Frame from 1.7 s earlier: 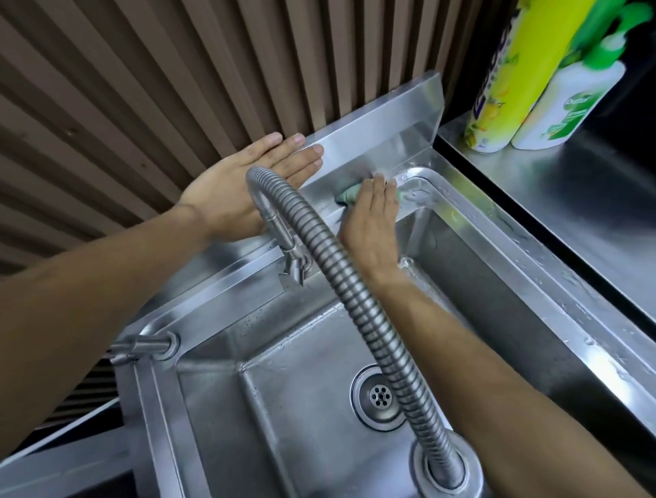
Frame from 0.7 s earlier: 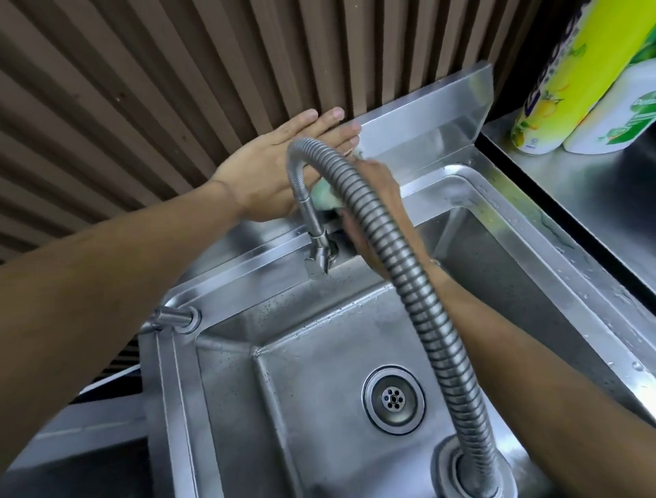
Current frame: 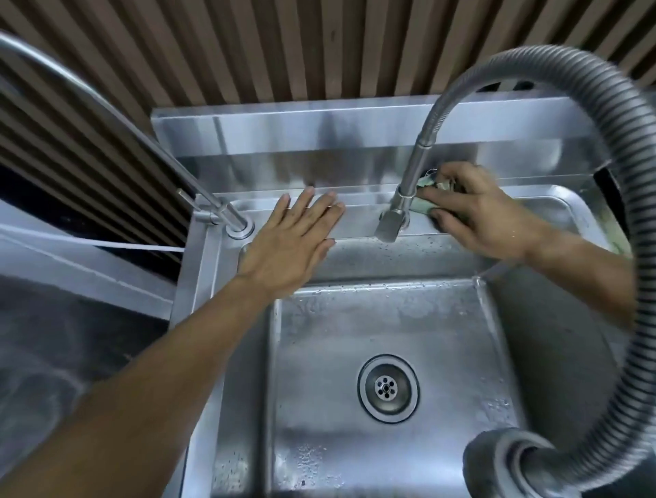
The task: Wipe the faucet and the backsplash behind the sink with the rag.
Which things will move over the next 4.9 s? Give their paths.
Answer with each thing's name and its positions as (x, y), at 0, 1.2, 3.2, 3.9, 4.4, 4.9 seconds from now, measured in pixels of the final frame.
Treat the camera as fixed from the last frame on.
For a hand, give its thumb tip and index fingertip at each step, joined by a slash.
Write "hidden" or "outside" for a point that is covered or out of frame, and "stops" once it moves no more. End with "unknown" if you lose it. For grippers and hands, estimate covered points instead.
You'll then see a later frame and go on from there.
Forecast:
green rag: (430, 193) (388, 136) (453, 190) (434, 296) (355, 183) (337, 214)
left hand: (329, 238)/(337, 203) (329, 227)/(324, 194) (330, 230)/(331, 196) (327, 231)/(332, 196) (294, 243)/(294, 200) (291, 248)/(294, 200)
right hand: (436, 204)/(426, 188) (396, 163)/(373, 135) (453, 213)/(460, 183) (449, 295)/(462, 272) (347, 217)/(355, 172) (342, 249)/(330, 206)

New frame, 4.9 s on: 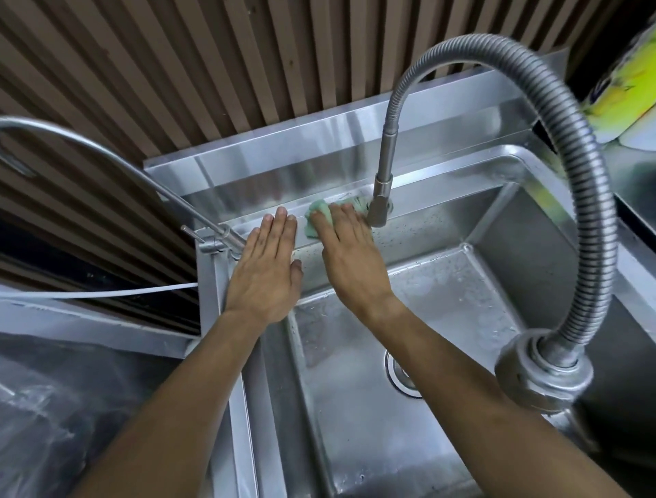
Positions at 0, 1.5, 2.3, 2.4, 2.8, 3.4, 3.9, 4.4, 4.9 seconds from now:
green rag: (328, 215) (408, 171) (478, 167) (467, 160) (470, 160) (538, 102) (488, 135) (534, 141) (534, 139)
left hand: (295, 256)/(286, 212) (349, 226)/(348, 193) (355, 229)/(350, 199) (366, 218)/(350, 202) (430, 119)/(460, 85) (432, 125)/(473, 86) (471, 125)/(519, 90) (475, 126)/(526, 88) (475, 131)/(525, 89)
right hand: (340, 245)/(320, 209) (406, 197)/(415, 162) (444, 176)/(461, 146) (449, 174)/(459, 144) (457, 180)/(460, 147) (517, 118)/(552, 105) (470, 152)/(512, 130) (522, 162)/(561, 137) (518, 141)/(556, 116)

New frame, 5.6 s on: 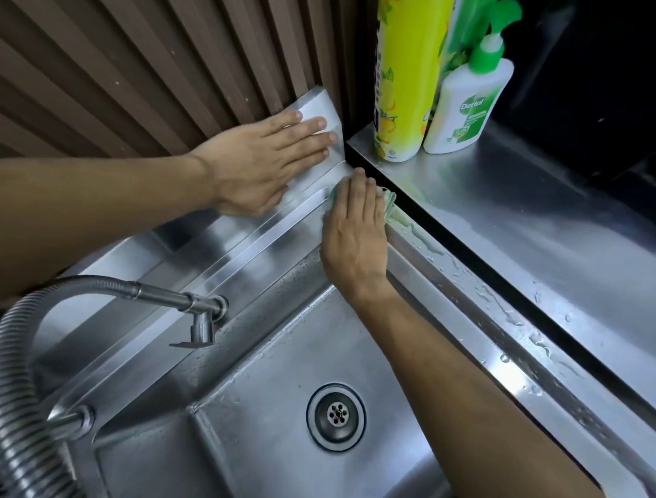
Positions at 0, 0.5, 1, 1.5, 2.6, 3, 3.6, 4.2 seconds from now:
green rag: (364, 201) (362, 198) (353, 191) (354, 190) (354, 177) (402, 223) (444, 267) (470, 286)
left hand: (293, 186)/(330, 141) (294, 184)/(331, 141) (293, 184)/(332, 140) (298, 189)/(332, 142) (318, 228)/(316, 195) (320, 227)/(319, 196) (378, 221)/(382, 189) (379, 222)/(382, 188)
right hand: (336, 209)/(356, 177) (333, 202)/(351, 171) (331, 202)/(340, 168) (330, 202)/(341, 170) (334, 189)/(350, 154) (383, 238)/(395, 197) (423, 280)/(435, 244) (438, 290)/(453, 258)

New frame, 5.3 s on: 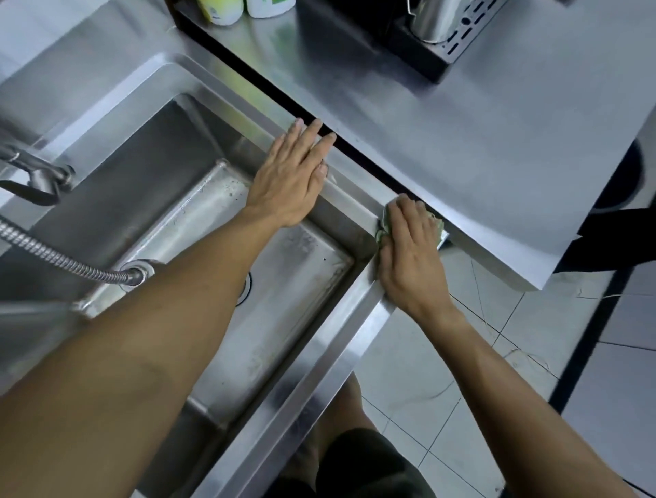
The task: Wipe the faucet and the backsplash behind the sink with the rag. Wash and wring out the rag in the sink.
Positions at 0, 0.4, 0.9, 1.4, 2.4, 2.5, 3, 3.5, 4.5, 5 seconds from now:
green rag: (406, 223) (407, 233) (394, 220) (295, 141) (246, 261) (249, 262) (248, 265) (240, 282) (209, 289) (213, 295)
metal faucet lever handle: (31, 192) (31, 192) (31, 192) (31, 192) (31, 192) (31, 192) (5, 205) (21, 206) stops
left hand: (321, 163)/(329, 130) (323, 163)/(329, 131) (322, 163)/(327, 129) (263, 128)/(254, 91) (115, 273)/(118, 264) (82, 216)/(82, 217) (7, 186)/(84, 196) (157, 284)/(169, 284) (194, 297)/(185, 286) (196, 290)/(199, 282)
right hand: (391, 237)/(397, 205) (413, 238)/(408, 206) (398, 233)/(388, 200) (290, 155)/(286, 124) (233, 254)/(217, 246) (236, 247)/(221, 244) (238, 252)/(224, 252) (229, 268)/(212, 274) (219, 272)/(202, 272) (218, 279)/(206, 275)

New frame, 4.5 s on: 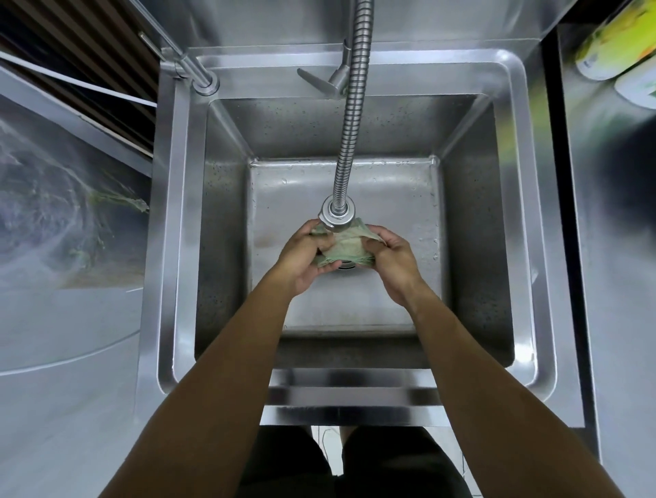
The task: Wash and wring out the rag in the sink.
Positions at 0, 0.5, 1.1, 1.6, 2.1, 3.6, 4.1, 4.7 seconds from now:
green rag: (346, 245) (349, 256) (354, 280) (339, 253) (353, 266) (339, 274) (354, 273) (350, 271)
metal faucet lever handle: (319, 82) (319, 82) (319, 82) (319, 82) (319, 81) (334, 76) stops
left hand: (332, 240)/(335, 227) (344, 241)/(350, 237) (347, 248)/(357, 261) (333, 243)/(333, 234) (333, 98)/(326, 99) (349, 266)/(346, 265) (336, 291)/(339, 273) (331, 293)/(327, 282)
right hand: (366, 242)/(355, 230) (362, 248)/(360, 238) (357, 238)/(349, 257) (340, 253)/(344, 237) (357, 270)/(358, 257) (362, 279)/(356, 261) (359, 276)/(363, 255) (364, 270)/(366, 262)

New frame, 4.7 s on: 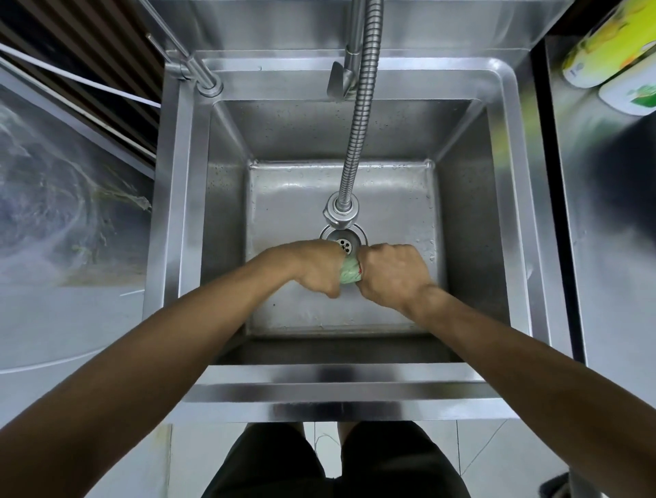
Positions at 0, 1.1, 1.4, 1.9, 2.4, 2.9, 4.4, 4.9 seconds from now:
green rag: (351, 269) (350, 277) (348, 266) (354, 272) (352, 274) (356, 271) (341, 266) (334, 269)
left hand: (333, 291)/(328, 280) (341, 303)/(334, 293) (332, 262)/(339, 257) (339, 287)/(336, 279) (356, 309)/(341, 296) (341, 271)/(346, 260) (330, 241)/(339, 267) (320, 253)/(330, 253)
right hand: (364, 267)/(366, 260) (364, 281)/(365, 275) (353, 285)/(354, 291) (359, 289)/(360, 279) (365, 273)/(364, 264) (368, 287)/(365, 291) (365, 276)/(357, 255) (353, 278)/(352, 255)

